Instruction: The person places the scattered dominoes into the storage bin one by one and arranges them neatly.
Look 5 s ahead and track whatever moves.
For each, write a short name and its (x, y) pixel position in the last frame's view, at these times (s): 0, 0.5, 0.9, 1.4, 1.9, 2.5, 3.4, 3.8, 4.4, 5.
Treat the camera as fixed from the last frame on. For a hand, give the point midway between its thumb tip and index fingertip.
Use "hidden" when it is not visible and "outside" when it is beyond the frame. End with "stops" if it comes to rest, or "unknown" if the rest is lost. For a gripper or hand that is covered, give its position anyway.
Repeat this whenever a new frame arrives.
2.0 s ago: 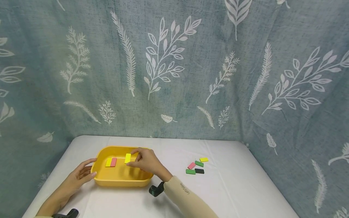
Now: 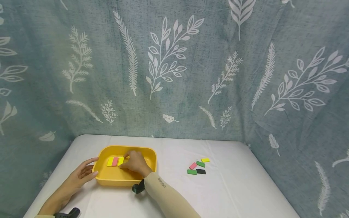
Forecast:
right hand: (128, 160) (127, 161) (127, 160) (135, 154) (154, 150) (181, 155) (205, 167) stops

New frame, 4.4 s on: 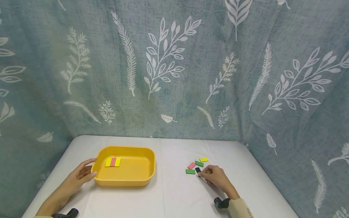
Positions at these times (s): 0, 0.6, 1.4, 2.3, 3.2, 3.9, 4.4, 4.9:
black domino: (198, 171) (199, 172) (200, 172) (193, 164) (179, 159) (166, 155) (155, 154) (143, 155)
right hand: (203, 171) (203, 169) (203, 170) (198, 163) (183, 158) (171, 155) (160, 154) (149, 155)

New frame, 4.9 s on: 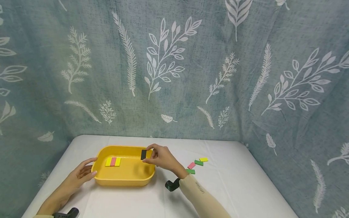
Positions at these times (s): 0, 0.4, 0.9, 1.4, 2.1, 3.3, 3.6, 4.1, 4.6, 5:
black domino: (143, 155) (137, 156) (129, 160) (124, 161) stops
right hand: (150, 154) (143, 156) (136, 158) (131, 160) (129, 161) (129, 160) (130, 158) (138, 152) (152, 148) (175, 149)

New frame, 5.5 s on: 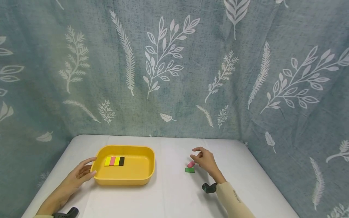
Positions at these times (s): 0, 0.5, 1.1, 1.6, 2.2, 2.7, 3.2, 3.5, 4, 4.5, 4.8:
yellow domino: (203, 158) (203, 158) (204, 158) (203, 158) (201, 159) (201, 160) (201, 160) (202, 159) (199, 157) (191, 155) (185, 154)
right hand: (195, 152) (206, 155) (209, 158) (208, 158) (207, 160) (205, 158) (204, 158) (205, 158) (202, 156) (194, 154) (188, 153)

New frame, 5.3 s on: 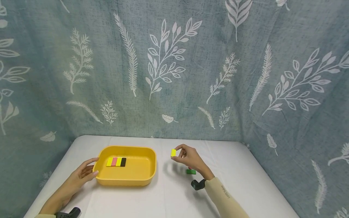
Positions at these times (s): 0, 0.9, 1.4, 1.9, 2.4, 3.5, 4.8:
yellow domino: (173, 153) (150, 153) (135, 157) (121, 164) (115, 167) (108, 172) (107, 172)
right hand: (177, 153) (155, 153) (141, 157) (128, 163) (122, 166) (116, 170) (116, 169)

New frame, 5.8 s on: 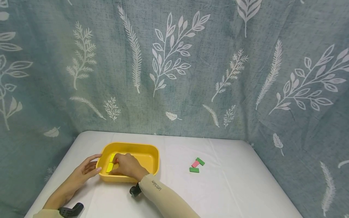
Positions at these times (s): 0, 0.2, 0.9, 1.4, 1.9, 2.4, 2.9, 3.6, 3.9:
right hand: (118, 166) (118, 166) (130, 156) (149, 149) (171, 149) (189, 154) (202, 161) (207, 162) (206, 163)

